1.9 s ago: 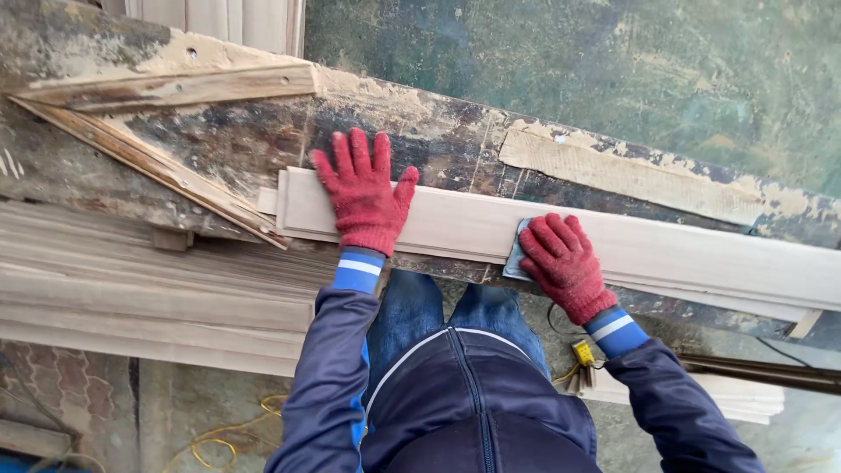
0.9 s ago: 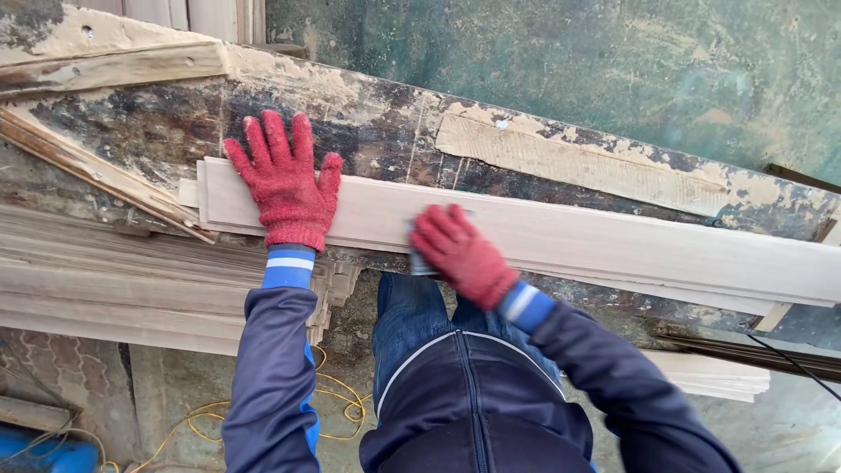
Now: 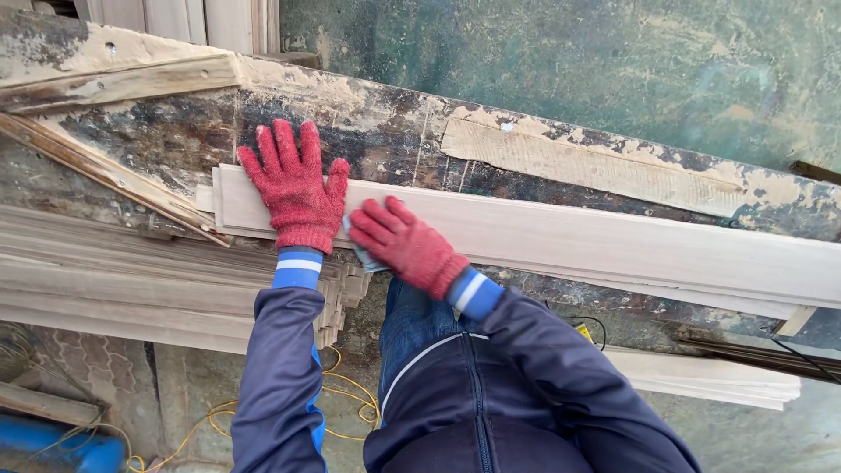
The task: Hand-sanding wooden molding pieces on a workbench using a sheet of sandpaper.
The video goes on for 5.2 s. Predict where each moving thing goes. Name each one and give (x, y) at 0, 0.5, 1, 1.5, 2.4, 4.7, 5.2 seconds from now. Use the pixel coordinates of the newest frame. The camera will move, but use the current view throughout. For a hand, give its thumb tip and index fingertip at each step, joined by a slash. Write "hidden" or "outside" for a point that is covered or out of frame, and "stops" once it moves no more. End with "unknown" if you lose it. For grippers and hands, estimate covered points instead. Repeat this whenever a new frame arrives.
small blue sandpaper sheet: (364, 246) (410, 246) (472, 255) (443, 254) (422, 248) (296, 325) (207, 293)
long pale wooden molding board: (559, 240) (547, 238) (540, 239) (543, 242) (480, 237) hidden (499, 189)
left hand: (343, 160)/(308, 123) (341, 160)/(306, 122) (336, 158)/(306, 121) (324, 155)/(286, 120) (506, 327)/(506, 324) unknown
right hand: (376, 246)/(356, 227) (411, 241)/(399, 223) (465, 256)/(459, 237) (440, 256)/(430, 236) (428, 250)/(402, 229) (297, 333)/(274, 299) (216, 302)/(184, 266)

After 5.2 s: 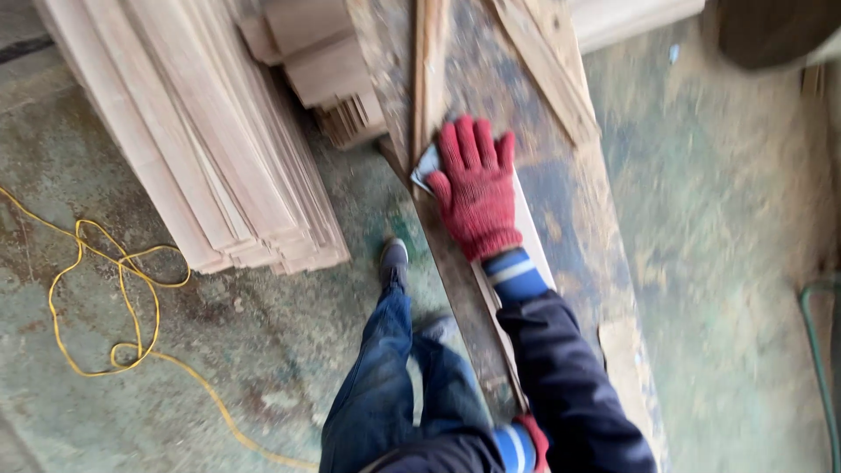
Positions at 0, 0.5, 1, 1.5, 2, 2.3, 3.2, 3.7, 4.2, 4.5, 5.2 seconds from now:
small blue sandpaper sheet: (428, 167) (538, 303) (575, 383) (544, 317) (539, 288) (578, 420) (582, 437) (574, 388) outside (583, 429) (583, 427)
long pale wooden molding board: (523, 309) (558, 306) (559, 329) (564, 337) (556, 341) (552, 339) (541, 341) (544, 336) (542, 351) stops
left hand: (532, 455)/(527, 444) (539, 454)/(541, 445) (592, 230)/(607, 189) (584, 231)/(603, 196) (586, 235)/(607, 199) (583, 233)/(608, 198) (579, 229)/(602, 195) (606, 334)/(635, 306) (606, 340)/(633, 314) (600, 331)/(634, 313) (601, 332)/(632, 313)
right hand: (426, 181)/(447, 134) (529, 315)/(547, 275) (564, 386)/(590, 362) (530, 326)/(563, 301) (521, 302)/(557, 278) (564, 412)/(600, 398) (571, 436)/(597, 429) (561, 400)/(587, 378) outside (567, 450)/(582, 426) (570, 448)/(584, 424)

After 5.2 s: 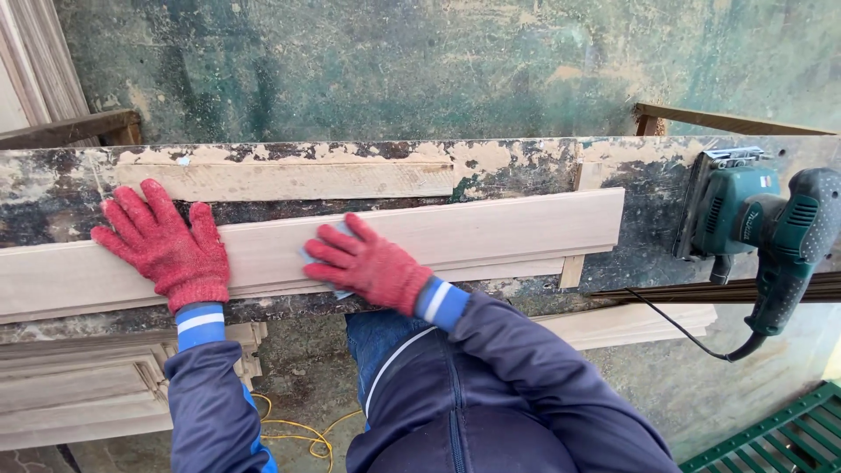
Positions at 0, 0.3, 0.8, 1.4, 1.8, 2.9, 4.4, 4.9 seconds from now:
small blue sandpaper sheet: (331, 260) (487, 254) (462, 253) (438, 246) (356, 260) (274, 249) (326, 241) (480, 237)
long pale wooden molding board: (250, 258) (249, 253) (243, 250) (245, 256) (240, 257) (245, 253) (236, 241) (243, 224)
left hand: (204, 204)/(150, 179) (204, 198)/(149, 172) (198, 195)/(145, 170) (189, 201)/(134, 178) (186, 202)/(130, 179) (164, 201)/(98, 175) (59, 202)/outside (58, 188)/(48, 157)
right hand: (353, 282)/(317, 263) (487, 268)/(472, 240) (450, 266)/(434, 232) (428, 253)/(413, 221) (371, 278)/(348, 252) (278, 276)/(262, 249) (313, 255)/(313, 219) (462, 262)/(469, 226)

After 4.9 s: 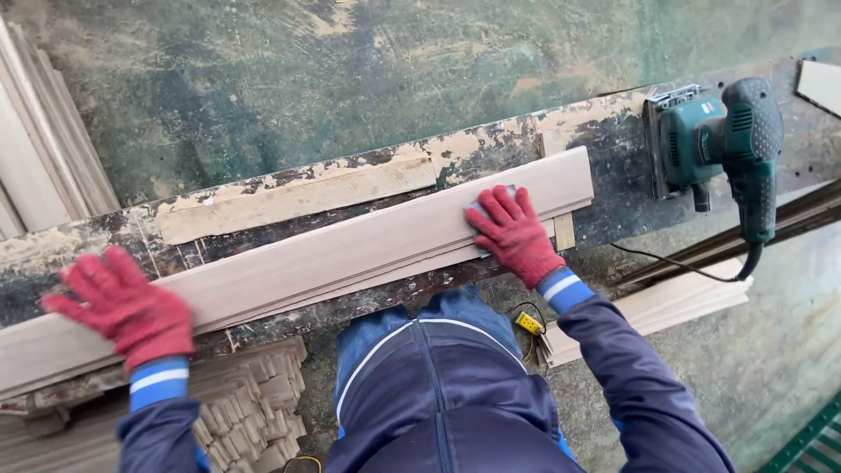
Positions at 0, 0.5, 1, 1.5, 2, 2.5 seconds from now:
small blue sandpaper sheet: (481, 212) (476, 189) (452, 195) (582, 170) (576, 175) (627, 141)
long pale wooden molding board: (276, 273) (322, 261) (315, 261) (314, 262) (338, 251) (338, 264)
left hand: (122, 283)/(114, 250) (383, 194)/(339, 176) (382, 192)/(343, 173) (382, 191)/(344, 171) (373, 194)/(335, 174) (425, 234)/(397, 208)
right hand: (475, 243)/(469, 208) (464, 233)/(450, 207) (449, 239)/(435, 213) (566, 183)/(578, 152) (553, 190)/(566, 159) (569, 140)/(588, 109)

